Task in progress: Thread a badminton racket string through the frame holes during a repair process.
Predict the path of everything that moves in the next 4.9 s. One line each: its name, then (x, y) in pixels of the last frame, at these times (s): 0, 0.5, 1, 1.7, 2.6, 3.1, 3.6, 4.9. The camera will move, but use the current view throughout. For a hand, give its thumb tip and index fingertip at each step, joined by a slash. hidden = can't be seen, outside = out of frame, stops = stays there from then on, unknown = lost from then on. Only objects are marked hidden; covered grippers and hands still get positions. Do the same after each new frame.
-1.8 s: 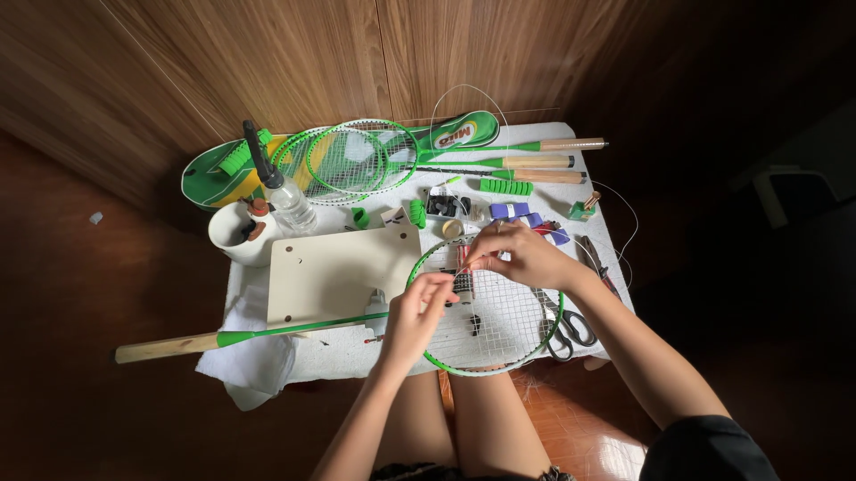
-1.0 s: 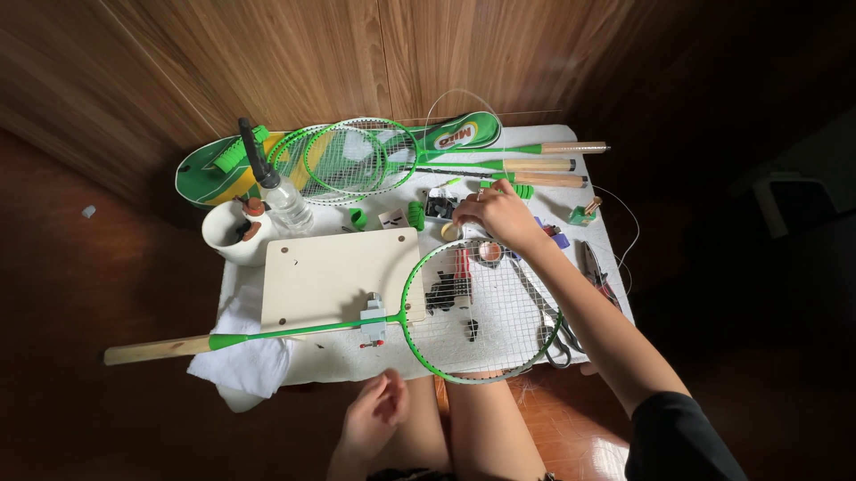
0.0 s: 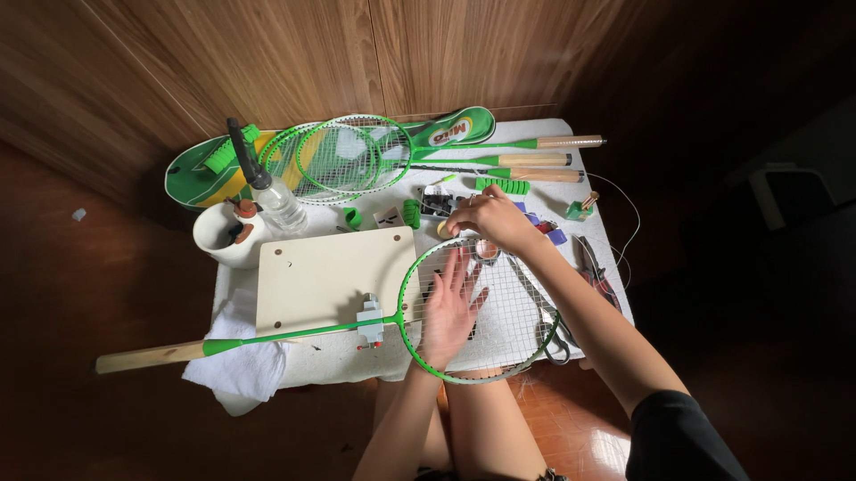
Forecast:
thin white racket string: (451, 230) (449, 232) (452, 242) (453, 238) (452, 250) (450, 260) (447, 275) (440, 284)
left hand: (434, 273)/(457, 249) (418, 268)/(455, 244) (417, 268)/(455, 246) (413, 270)/(458, 249) (414, 273)/(460, 253) (411, 288)/(453, 262) (410, 290)/(453, 270) (403, 308)/(442, 282)
right hand: (464, 229)/(453, 231) (457, 231)/(454, 228) (453, 247)/(452, 236) (458, 239)/(453, 236) (459, 257)/(457, 253) (454, 265)/(453, 254) (451, 281)/(448, 277) (443, 290)/(442, 286)

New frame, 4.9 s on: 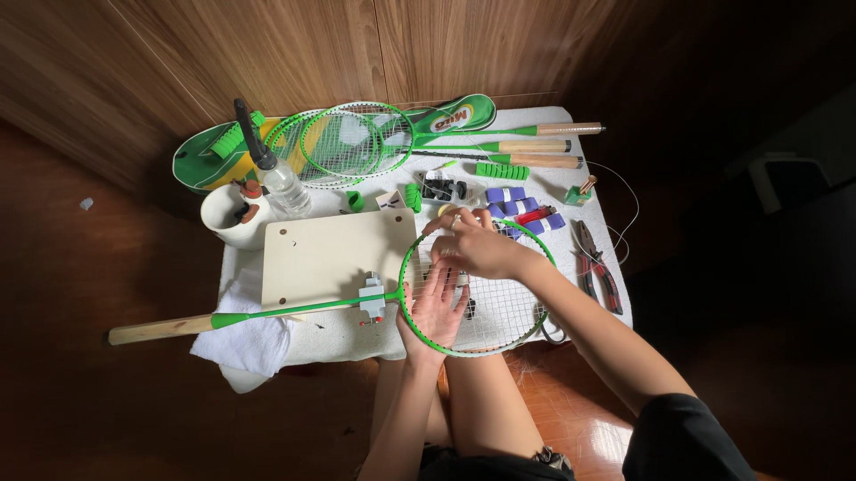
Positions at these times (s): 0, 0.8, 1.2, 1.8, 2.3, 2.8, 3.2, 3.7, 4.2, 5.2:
thin white racket string: (439, 261) (444, 257) (438, 260) (434, 269) (483, 250) (525, 256) (464, 262) (453, 265) (449, 269) (445, 276)
right hand: (442, 266)/(440, 262) (446, 266)/(449, 256) (445, 273)/(437, 246) (440, 276)/(439, 268) (487, 266)/(482, 251) (528, 266)/(528, 256) (473, 268)/(469, 259) (456, 273)/(455, 265) (456, 273)/(452, 268) (448, 283)/(452, 263)

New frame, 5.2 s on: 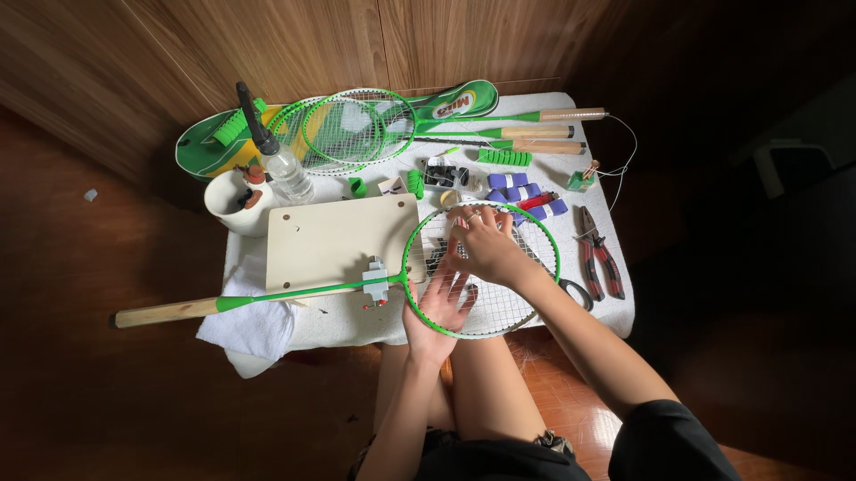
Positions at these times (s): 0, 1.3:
thin white racket string: (449, 259) (433, 269)
right hand: (452, 266)/(456, 246) (444, 266)/(437, 259)

